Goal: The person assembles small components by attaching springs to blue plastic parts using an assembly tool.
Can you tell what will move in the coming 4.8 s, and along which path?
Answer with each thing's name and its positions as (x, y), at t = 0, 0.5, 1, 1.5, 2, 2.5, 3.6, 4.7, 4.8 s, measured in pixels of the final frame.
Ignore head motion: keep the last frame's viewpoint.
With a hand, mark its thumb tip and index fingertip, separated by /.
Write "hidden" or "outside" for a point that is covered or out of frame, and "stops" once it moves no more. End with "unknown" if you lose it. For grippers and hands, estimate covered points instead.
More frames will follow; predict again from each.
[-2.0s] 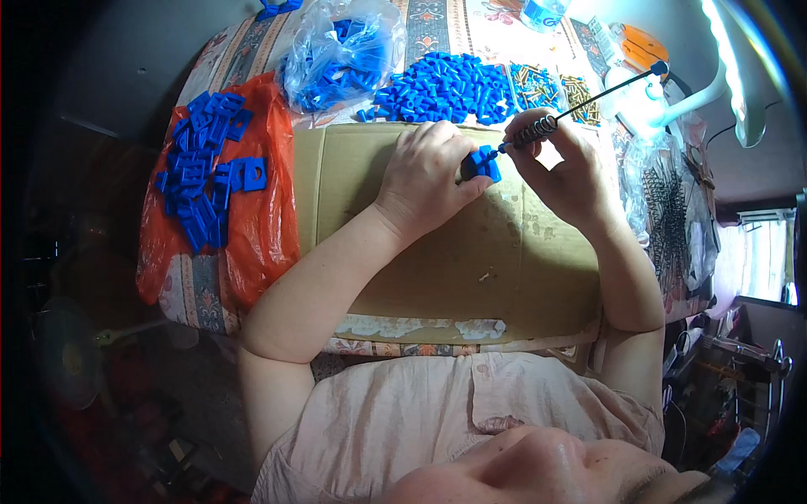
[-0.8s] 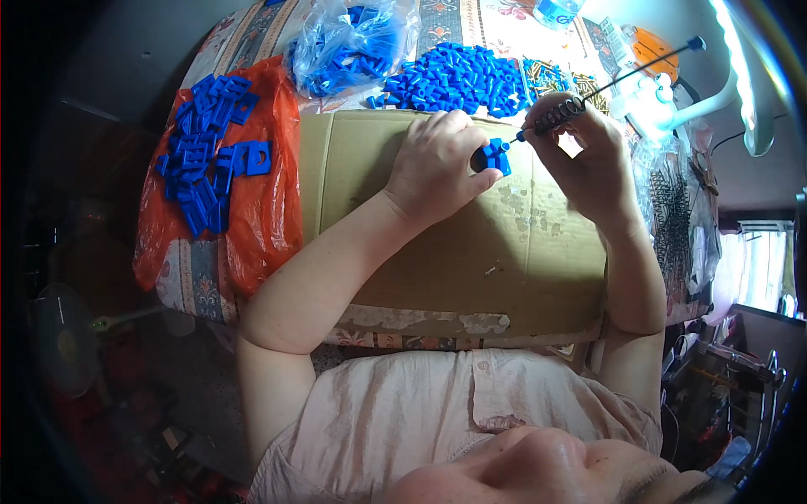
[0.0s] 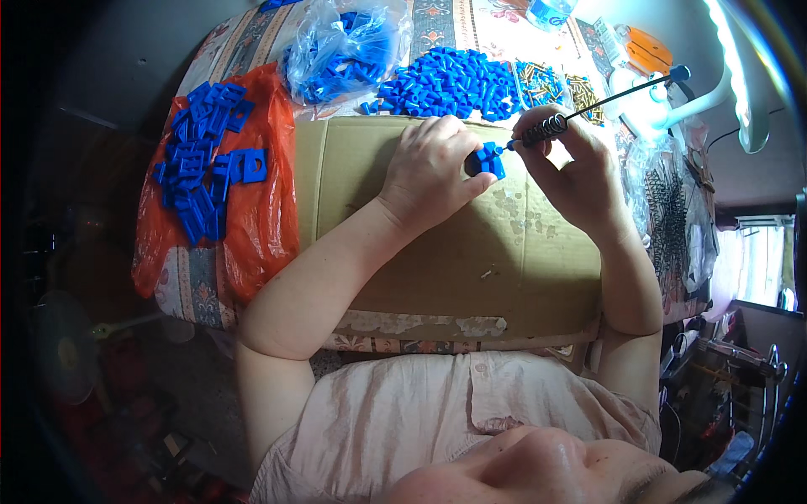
black coiled antenna with blue tips: (545, 130) (538, 129) (537, 126) (527, 127) (555, 125) (555, 122) (533, 95) (519, 101) (519, 101)
left hand: (490, 177)/(476, 147) (489, 178)/(477, 149) (487, 178)/(477, 148) (487, 176)/(475, 151) (486, 176)/(473, 145) (485, 142)/(490, 130) (513, 141)/(501, 128) (507, 145)/(494, 134) (507, 146)/(494, 135)
right hand: (520, 146)/(520, 131) (519, 143)/(517, 130) (518, 143)/(517, 128) (512, 143)/(511, 134) (526, 140)/(525, 126) (530, 140)/(529, 117) (515, 127)/(521, 117) (501, 125)/(516, 131) (501, 126)/(515, 131)

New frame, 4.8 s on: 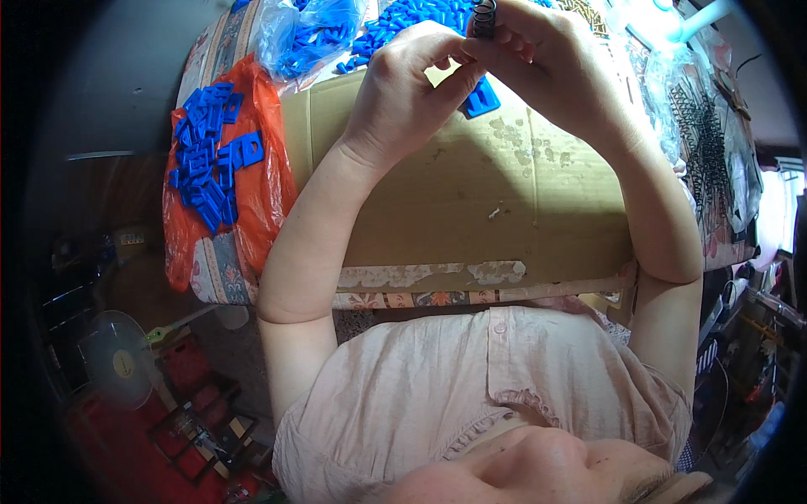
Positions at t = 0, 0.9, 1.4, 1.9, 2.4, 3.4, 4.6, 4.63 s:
black coiled antenna with blue tips: (483, 18) (431, 3) (443, 1) outside outside stops
small white glue bottle: hidden (595, 85) (599, 65) (576, 88) (563, 89) stops
left hand: (486, 68)/(470, 60) (460, 48)/(447, 45) (459, 46)/(453, 42) (457, 42)/(452, 41) (463, 45)/(456, 41) stops
right hand: (466, 46)/(486, 49) (607, 91)/(619, 72) (593, 79)/(592, 44) (569, 106)/(541, 64) (565, 104)/(536, 68) stops

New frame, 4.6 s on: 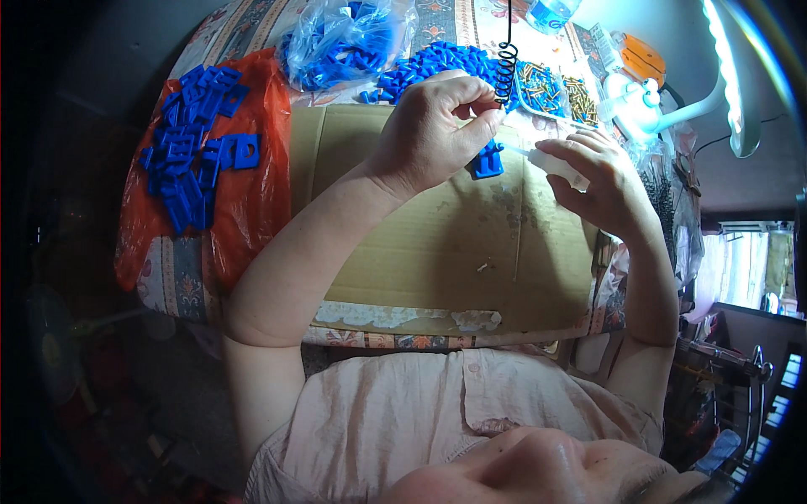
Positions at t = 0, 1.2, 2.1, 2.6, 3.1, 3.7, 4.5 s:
black coiled antenna with blue tips: (506, 71) (506, 72) (500, 83) (509, 102) (516, 107) (531, 120) (529, 119)
small white glue bottle: (559, 168) (565, 166) (575, 154) (586, 162) hidden hidden hidden
left hand: (496, 117)/(488, 112) (496, 117)/(488, 112) (497, 133)/(491, 126) (497, 137)/(496, 129) (501, 140)/(495, 134) (507, 140)/(504, 130) (508, 140)/(502, 131)
right hand: (557, 179)/(544, 149) (561, 179)/(550, 146) (570, 164)/(581, 138) (591, 150)/(609, 109) (548, 126)/(551, 78) (550, 110)/(553, 100) (546, 109)/(551, 103)

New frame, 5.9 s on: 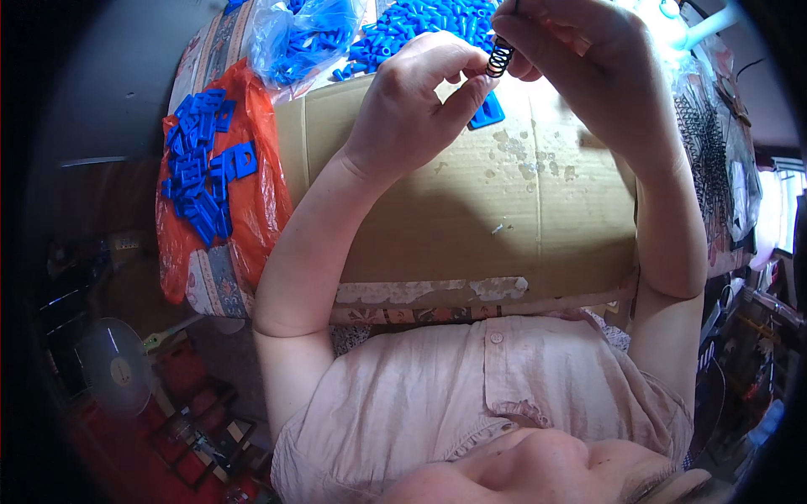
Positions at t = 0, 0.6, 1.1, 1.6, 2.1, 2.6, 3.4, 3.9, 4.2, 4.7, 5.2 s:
black coiled antenna with blue tips: (502, 53) (501, 52) (497, 52) (486, 47) (480, 41) (467, 23) outside outside outside stops
blue plastic base bracket: (487, 111) (487, 111) (487, 111) (487, 111) (481, 102) (492, 105) (588, 6) outside outside stops
left hand: (489, 85)/(479, 73) (492, 83)/(479, 73) (486, 86)/(475, 75) (481, 83)/(474, 74) (479, 79)/(469, 71) (483, 74)/(472, 64) outside outside outside outside outside
right hand: (501, 23)/(510, 33) (508, 24)/(512, 29) (502, 21)/(507, 27) (519, 45)/(506, 2) (483, 105)/(481, 86) (482, 96)/(491, 89) outside/(562, 2) outside outside stops

